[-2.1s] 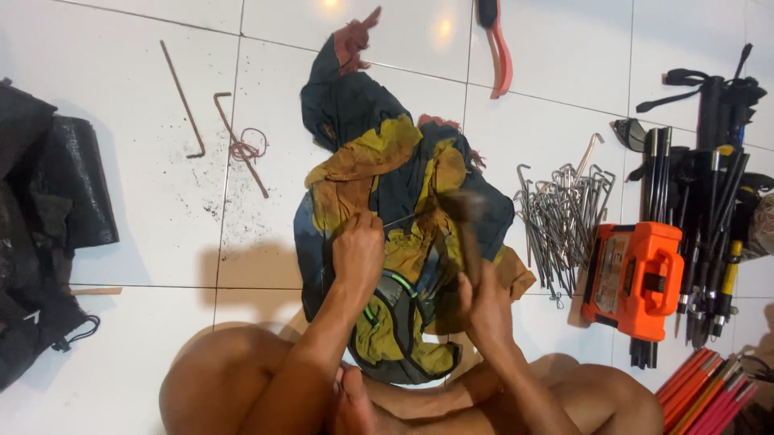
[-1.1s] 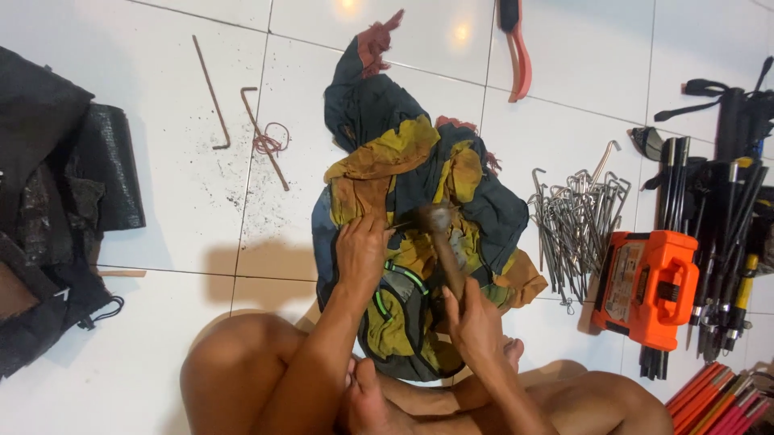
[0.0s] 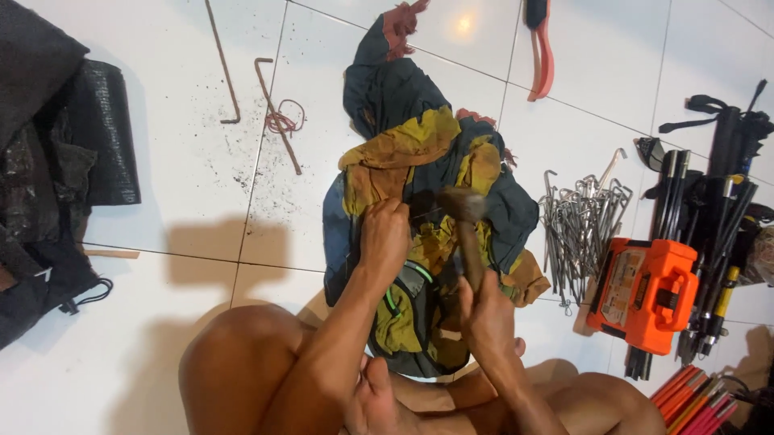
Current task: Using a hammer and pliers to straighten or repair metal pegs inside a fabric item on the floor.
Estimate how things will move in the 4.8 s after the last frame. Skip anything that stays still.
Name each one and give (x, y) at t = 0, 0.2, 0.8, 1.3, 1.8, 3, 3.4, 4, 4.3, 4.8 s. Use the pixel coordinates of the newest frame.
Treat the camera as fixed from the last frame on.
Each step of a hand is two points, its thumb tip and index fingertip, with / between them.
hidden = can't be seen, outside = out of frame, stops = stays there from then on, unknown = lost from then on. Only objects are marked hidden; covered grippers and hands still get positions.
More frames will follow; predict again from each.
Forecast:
wooden-handled hammer: (469, 247) (468, 249) (481, 254) (475, 255) (496, 249) (490, 242) (503, 240) (503, 235) (502, 236) (494, 244)
thin metal tent peg: (415, 217) (416, 217) (418, 216) (418, 215) (421, 218) (421, 214) (423, 198) (417, 187) (424, 187) (423, 203)
left hand: (401, 218)/(405, 219) (401, 218)/(405, 219) (403, 217)/(407, 219) (400, 218)/(406, 218) (409, 214)/(409, 227) (418, 216)/(408, 217) (413, 201)/(408, 206) (401, 189)/(396, 186) (416, 196)/(414, 182) (413, 198)/(407, 194)
right hand: (463, 284)/(475, 280) (463, 288)/(474, 286) (470, 290)/(479, 283) (467, 294)/(479, 286) (486, 272)/(500, 281) (472, 267)/(486, 277) (501, 248)/(480, 267) (496, 244)/(479, 262) (496, 244)/(477, 259) (478, 274)/(493, 266)

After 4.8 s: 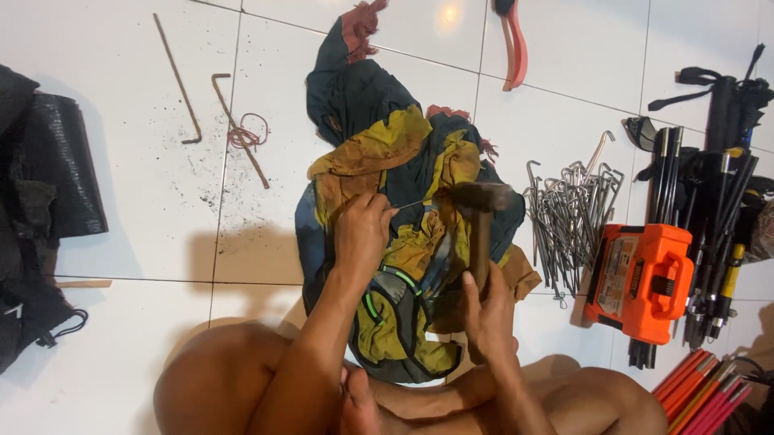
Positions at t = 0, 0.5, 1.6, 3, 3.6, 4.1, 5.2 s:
wooden-handled hammer: (480, 242) (454, 249) (456, 244) (479, 230) (490, 249) (480, 239) (446, 243)
thin metal tent peg: (403, 207) (402, 212) (409, 215) (419, 219) (405, 216) stops
left hand: (392, 203)/(387, 199) (390, 217)/(389, 217) (391, 224)/(393, 220) (416, 237)/(409, 242) (388, 213)/(381, 219) (386, 216)/(379, 221) (384, 226)/(388, 226)
right hand: (465, 273)/(482, 263) (450, 287)/(466, 274) (453, 284)/(469, 264) (469, 263)/(487, 250) (479, 283)/(491, 272) (472, 268)/(486, 256) (446, 283)/(459, 267)

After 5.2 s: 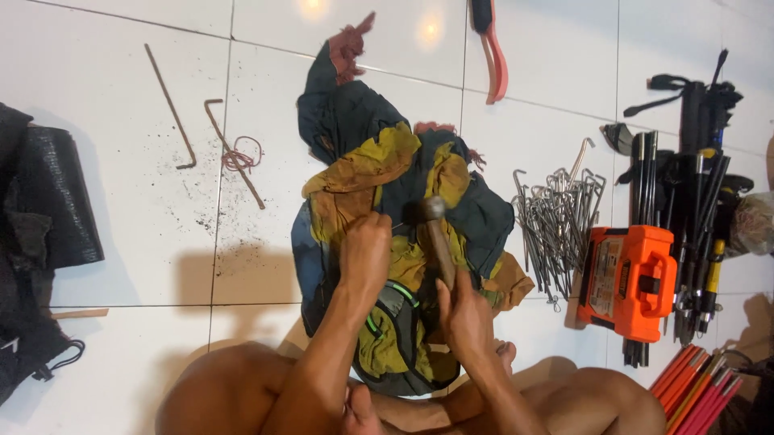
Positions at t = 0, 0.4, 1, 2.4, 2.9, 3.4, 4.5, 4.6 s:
wooden-handled hammer: (440, 248) (445, 245) (465, 249) (450, 253) (479, 260) stops
left hand: (379, 234)/(383, 233) (376, 239)/(381, 228) (373, 238)/(376, 233) (375, 245)/(377, 245) (369, 210)/(366, 208) (366, 213)/(357, 203) (375, 215)/(371, 216) (382, 221)/(376, 219)
right hand: (442, 287)/(454, 270) (444, 285)/(458, 270) (459, 285)/(469, 271) (448, 293)/(463, 272) (479, 276)/(469, 274) (478, 268)/(461, 278) (462, 283)/(471, 277) (462, 286)/(476, 272)

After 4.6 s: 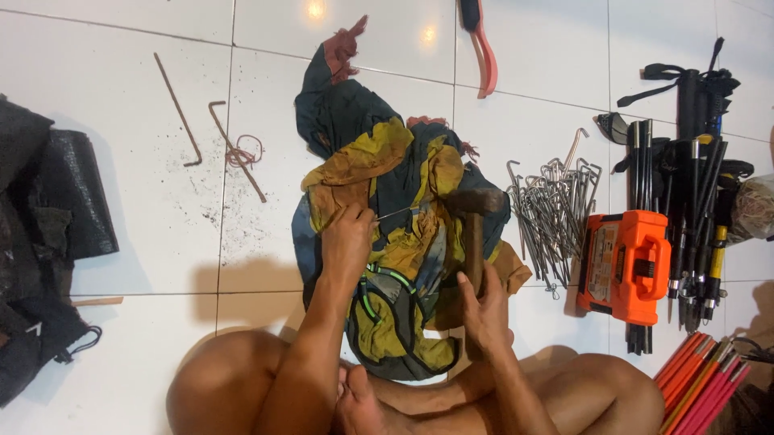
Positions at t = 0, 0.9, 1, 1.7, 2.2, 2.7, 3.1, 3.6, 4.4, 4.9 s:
wooden-handled hammer: (474, 248) (458, 252) (465, 252) (477, 238) (471, 234) (487, 254) (476, 256) (446, 246) (439, 253) (458, 241)
thin metal tent peg: (386, 216) (389, 232) (389, 232) (389, 227) (389, 227) (383, 212) (381, 223) stops
left hand: (380, 214)/(374, 213) (374, 244)/(372, 239) (372, 243)/(371, 238) (368, 233)/(373, 233) (368, 235)/(374, 230) (364, 221)/(361, 220) (360, 234)/(356, 231) (367, 230)/(362, 220) (363, 236)/(368, 229) (370, 231)/(367, 227)
right hand: (459, 274)/(474, 260) (453, 289)/(466, 264) (458, 286)/(470, 261) (462, 270)/(486, 247) (464, 267)/(482, 248) (476, 286)/(493, 268) (470, 290)/(484, 268) (442, 279)/(459, 256) (436, 292)/(452, 265) (447, 269)/(465, 246)

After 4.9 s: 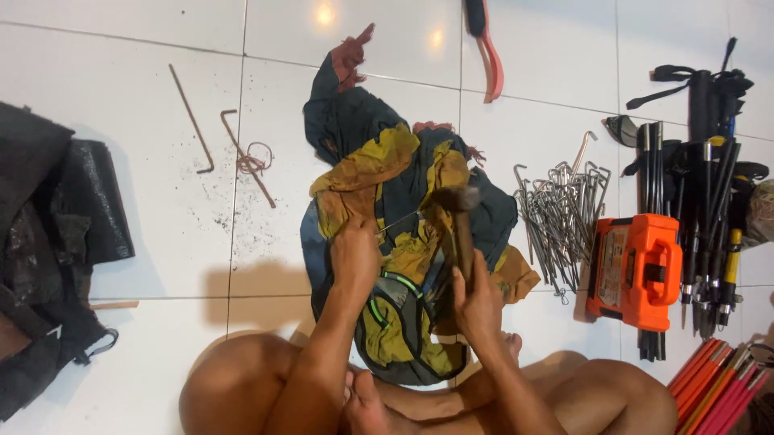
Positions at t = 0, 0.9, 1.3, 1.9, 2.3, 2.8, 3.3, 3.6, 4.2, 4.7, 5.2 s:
wooden-handled hammer: (464, 243) (458, 244) (444, 247) (464, 257) (456, 256) (445, 255) (445, 254) (444, 253) (439, 257) stops
thin metal tent peg: (389, 226) (390, 222) (391, 222) (398, 229) (391, 237) (386, 242) (387, 231) (391, 233) stops
left hand: (378, 233)/(375, 230) (384, 229)/(363, 223) (387, 226)/(367, 217) (385, 238)/(378, 234) (383, 242)/(362, 231) (363, 250)/(366, 232) (378, 240)/(376, 231) (376, 242)/(372, 228) (376, 239)/(375, 231) (383, 245)/(378, 246) (383, 238)/(376, 242)
right hand: (453, 271)/(472, 248) (453, 276)/(471, 250) (442, 281)/(459, 254) (462, 296)/(474, 272) (450, 291)/(466, 264) (446, 294)/(459, 269) (444, 293)/(458, 271) (445, 291)/(457, 263) (439, 297)/(454, 268) stops

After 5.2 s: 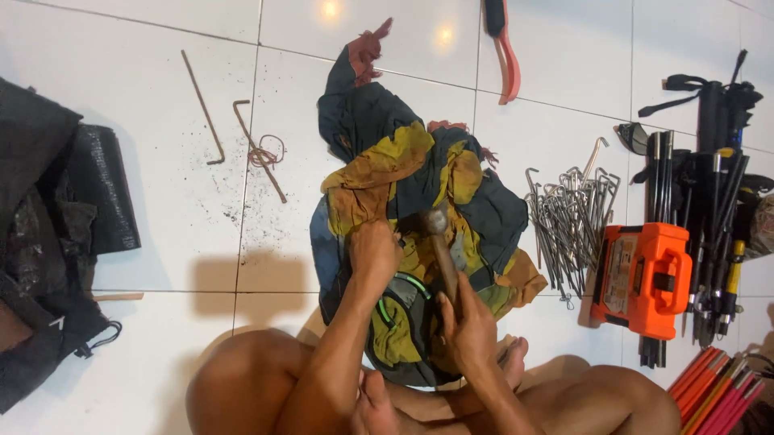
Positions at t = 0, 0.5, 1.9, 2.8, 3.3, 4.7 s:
wooden-handled hammer: (445, 260) (453, 251) (483, 255) (482, 254) (485, 251) (452, 257)
thin metal tent peg: (402, 236) (404, 233) (391, 213) (404, 214) (396, 209) (402, 228)
left hand: (393, 237)/(385, 241) (395, 238)/(386, 245) (361, 197)/(364, 205) (383, 206)/(383, 194) (371, 201)/(367, 200) (395, 222)/(386, 238)
right hand: (444, 299)/(460, 273) (452, 290)/(466, 264) (479, 263)/(468, 270) (478, 264)/(467, 271) (479, 262)/(467, 271) (451, 293)/(468, 263)

